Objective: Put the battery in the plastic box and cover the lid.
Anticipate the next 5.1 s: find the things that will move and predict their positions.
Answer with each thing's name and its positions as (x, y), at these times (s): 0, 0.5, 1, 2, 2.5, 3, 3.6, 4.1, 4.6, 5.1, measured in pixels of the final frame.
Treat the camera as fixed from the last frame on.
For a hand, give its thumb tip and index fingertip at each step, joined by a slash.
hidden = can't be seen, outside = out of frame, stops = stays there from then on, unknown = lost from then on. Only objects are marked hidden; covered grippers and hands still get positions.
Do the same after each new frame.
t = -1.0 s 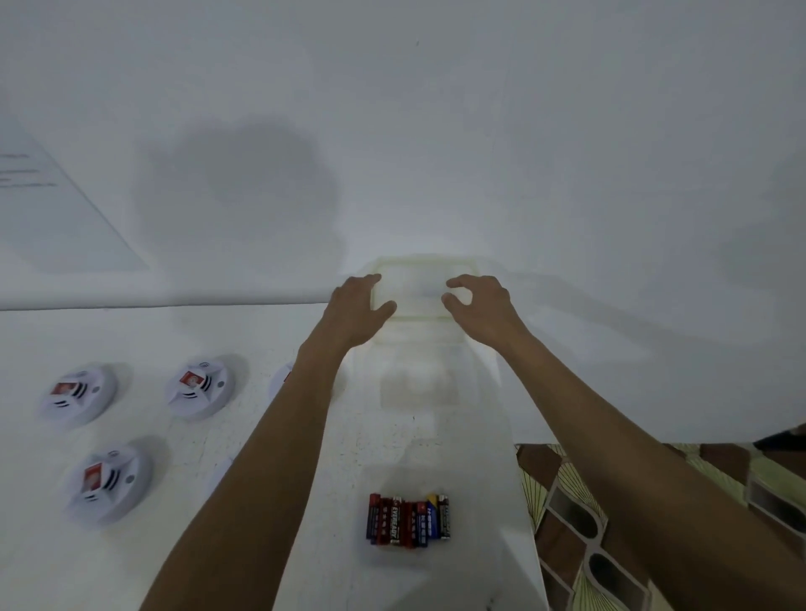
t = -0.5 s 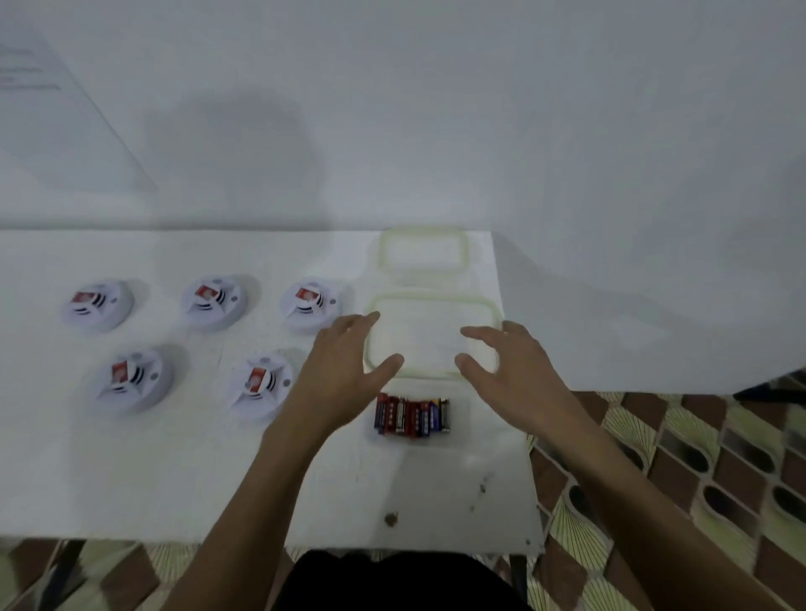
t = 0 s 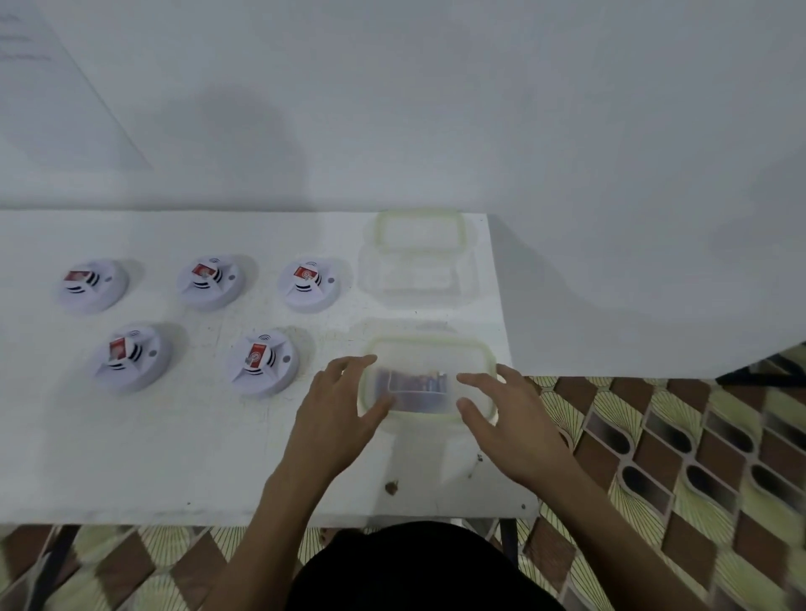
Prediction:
clear plastic lid with green rim: (421, 232) (421, 232) (421, 232) (421, 232) (418, 226) (420, 210) (427, 233) (423, 265) stops
left hand: (392, 393)/(375, 351) (395, 395)/(376, 358) (414, 433)/(406, 330) (405, 273)/(398, 239) (391, 222)/(374, 219) (401, 212)/(378, 198) (404, 249)/(375, 215) (398, 282)/(372, 247) (393, 275)/(373, 247) (398, 284)/(378, 250)
right hand: (462, 397)/(456, 373) (468, 396)/(458, 373) (456, 438)/(436, 344) (457, 259)/(457, 243) (444, 213)/(451, 220) (441, 197)/(446, 207) (448, 231)/(457, 219) (448, 275)/(454, 253) (451, 280)/(454, 255) (449, 282)/(455, 254)

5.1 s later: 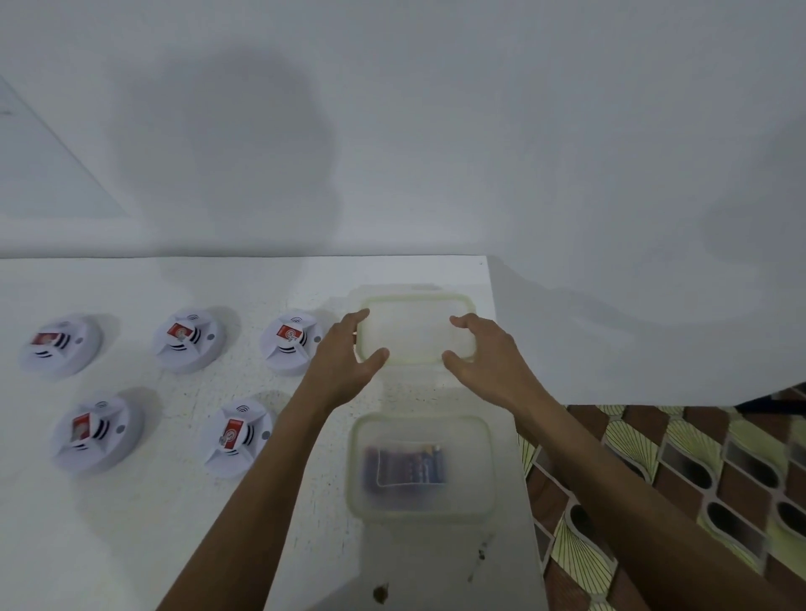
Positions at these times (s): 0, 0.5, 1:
left hand: (388, 349)/(366, 310) (401, 376)/(392, 296) (404, 371)/(402, 296)
right hand: (444, 349)/(451, 315) (444, 379)/(426, 299) (443, 375)/(423, 300)

